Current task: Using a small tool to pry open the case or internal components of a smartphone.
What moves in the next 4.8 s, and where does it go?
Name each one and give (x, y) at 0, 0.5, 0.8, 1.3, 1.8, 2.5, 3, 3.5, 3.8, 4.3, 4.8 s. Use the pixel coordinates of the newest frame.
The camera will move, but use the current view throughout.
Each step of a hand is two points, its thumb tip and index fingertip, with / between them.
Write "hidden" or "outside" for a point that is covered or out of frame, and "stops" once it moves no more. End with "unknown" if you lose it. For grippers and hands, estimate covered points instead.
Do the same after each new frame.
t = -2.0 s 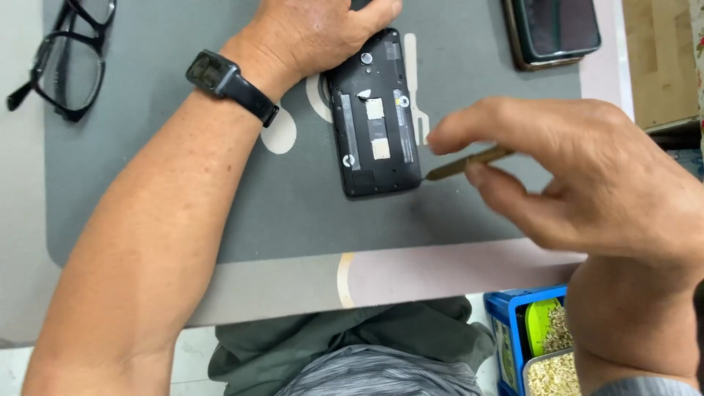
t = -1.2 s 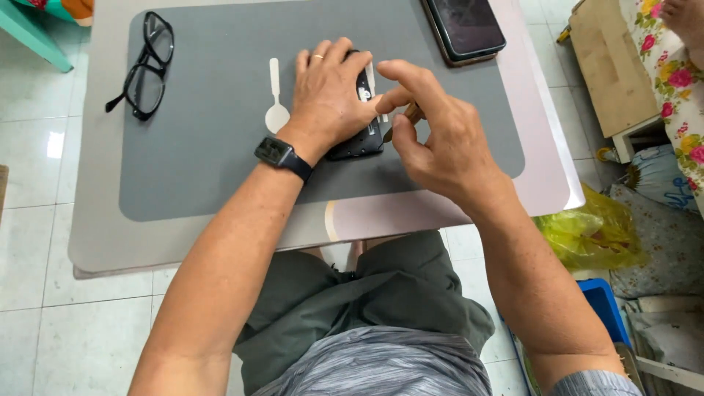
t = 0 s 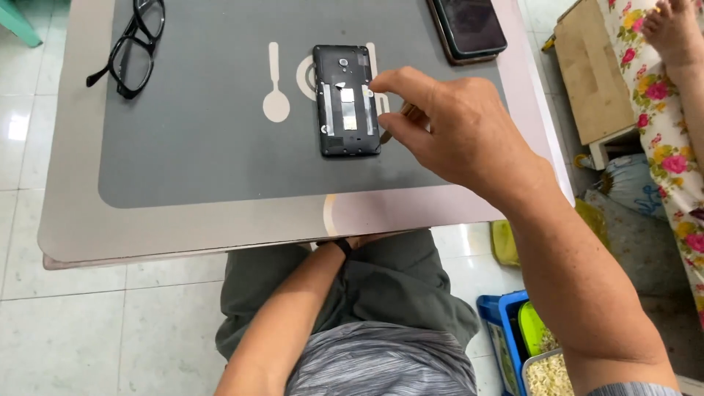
small brass precision screwdriver: (401, 117) (397, 111) (402, 115) (401, 118) (404, 114) (403, 115) (403, 114) (401, 114) (401, 114) (402, 115) (420, 92)
left hand: (401, 224)/(400, 218) (465, 357)/(466, 340) (353, 179)/(330, 127) (363, 186)/(343, 146) (365, 189)/(345, 155) (361, 186)/(343, 162) (363, 187)/(342, 164) (363, 186)/(341, 166) (363, 186)/(341, 164) (362, 186)/(341, 166) (354, 185)/(340, 150)
right hand: (387, 119)/(379, 92) (397, 114)/(363, 88) (382, 104)/(383, 88) (402, 102)/(369, 88) (412, 107)/(370, 87) (388, 101)/(384, 102) (392, 102)/(377, 87) (398, 102)/(370, 87) (405, 107)/(367, 83) (386, 104)/(376, 88) (427, 64)/(407, 57)

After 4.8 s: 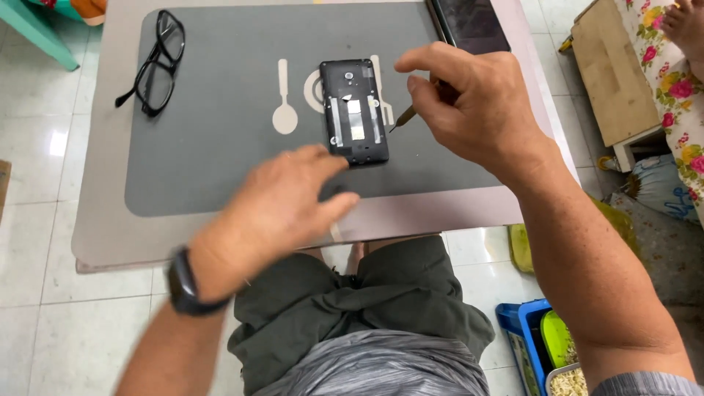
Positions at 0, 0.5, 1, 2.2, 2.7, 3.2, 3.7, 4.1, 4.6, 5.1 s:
small brass precision screwdriver: (418, 106) (412, 97) (411, 96) hidden (388, 104) (388, 98) (391, 98) (395, 97) (394, 105) (385, 99)
left hand: (358, 196)/(346, 162) (365, 85)/(356, 62) (364, 84)/(355, 64) (362, 86)/(353, 63) (363, 86)/(354, 64) (355, 81)/(352, 63) stops
right hand: (423, 78)/(404, 73) (415, 73)/(388, 72) (416, 70)/(389, 78) (385, 97)/(363, 108) (366, 88)/(355, 85) (382, 92)/(358, 66) (406, 96)/(362, 91) (402, 93)/(367, 75) (402, 84)/(370, 87) (402, 93)/(357, 96)

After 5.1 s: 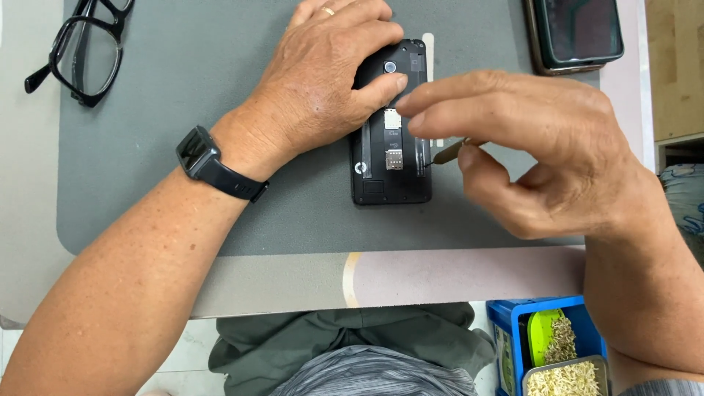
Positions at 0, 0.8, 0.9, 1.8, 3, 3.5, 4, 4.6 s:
right hand: (488, 138)/(416, 136) (478, 119)/(428, 89) (469, 103)/(430, 90) (437, 130)/(420, 120) (459, 114)/(433, 110) (433, 155)/(411, 124) (469, 134)/(417, 132) (441, 115)/(433, 104)

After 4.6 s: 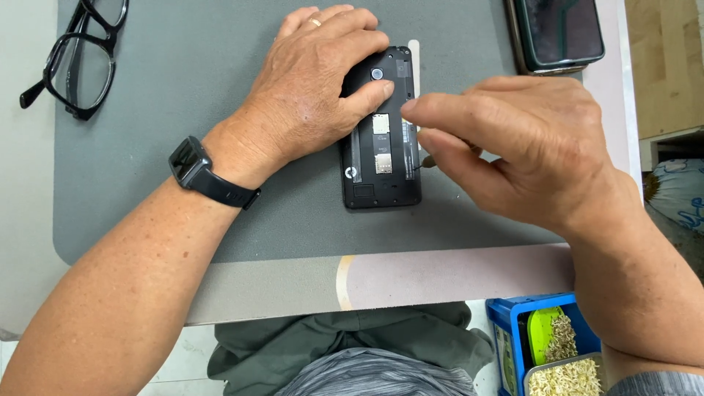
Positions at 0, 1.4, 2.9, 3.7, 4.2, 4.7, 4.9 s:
small brass precision screwdriver: (449, 154) (448, 155) (460, 139) (457, 132) (459, 142) (450, 149) (459, 139)
right hand: (423, 120)/(415, 110) (468, 134)/(415, 140) (429, 116)/(428, 97) (436, 102)/(429, 80) (439, 106)/(436, 108) (467, 136)/(413, 135) (438, 115)/(426, 96)

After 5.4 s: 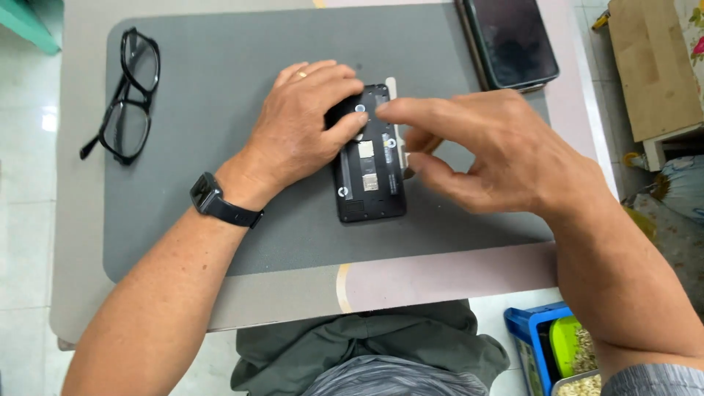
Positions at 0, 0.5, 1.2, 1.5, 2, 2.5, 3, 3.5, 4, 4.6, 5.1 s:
small brass precision screwdriver: (425, 152) (436, 142) hidden hidden hidden hidden (439, 164) (426, 151) (434, 166) (426, 156) (411, 100)
left hand: (362, 115)/(361, 92) (338, 79)/(341, 74) (462, 155)/(471, 138) (465, 171)/(472, 150) (450, 153)/(463, 139) (413, 171)/(431, 146) (434, 176)/(475, 139) (432, 156)/(454, 115) (433, 169)/(463, 140) (429, 165)/(448, 116) (404, 96)/(425, 49)
right hand: (419, 149)/(386, 114) (428, 152)/(395, 104) (412, 161)/(412, 146) (427, 169)/(435, 165) (439, 154)/(460, 167) (447, 144)/(419, 130) (393, 67)/(378, 64) (393, 70)/(387, 78) (390, 65)/(384, 74) (390, 65)/(380, 69) (401, 57)/(388, 64)

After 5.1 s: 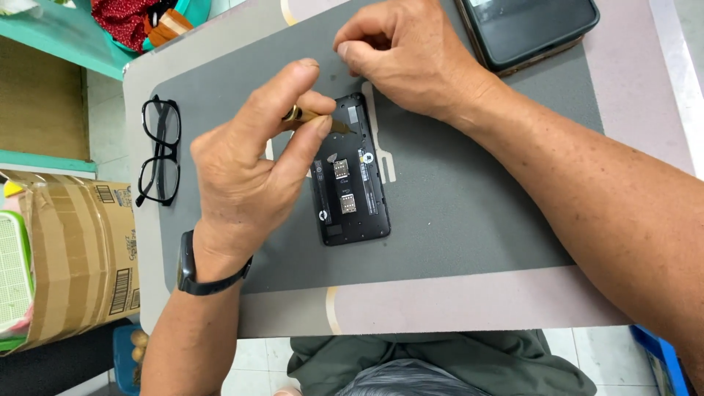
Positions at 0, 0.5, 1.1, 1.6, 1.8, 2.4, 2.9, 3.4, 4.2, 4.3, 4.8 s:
small brass precision screwdriver: (319, 120) (322, 125) (338, 67) (332, 56) (323, 57) (310, 98) (314, 102) (331, 107) (344, 119) (343, 119) (333, 111)
left hand: (320, 115)/(307, 67) (324, 120)/(314, 74) (342, 109)/(356, 104) (340, 31)/outside (319, 30)/outside (303, 83)/(283, 36) (306, 88)/(289, 48) (333, 109)/(336, 87) (345, 123)/(369, 82) (344, 127)/(367, 78) (346, 116)/(352, 55)
right hand: (353, 55)/(341, 66) (350, 53)/(342, 70) (353, 54)/(340, 65) (353, 77)/(333, 80) (371, 36)/(340, 35) (361, 40)/(333, 41) (359, 39)/(329, 43) (361, 43)/(333, 44) (361, 43)/(336, 48) (362, 43)/(337, 47) (354, 39)/(333, 46)

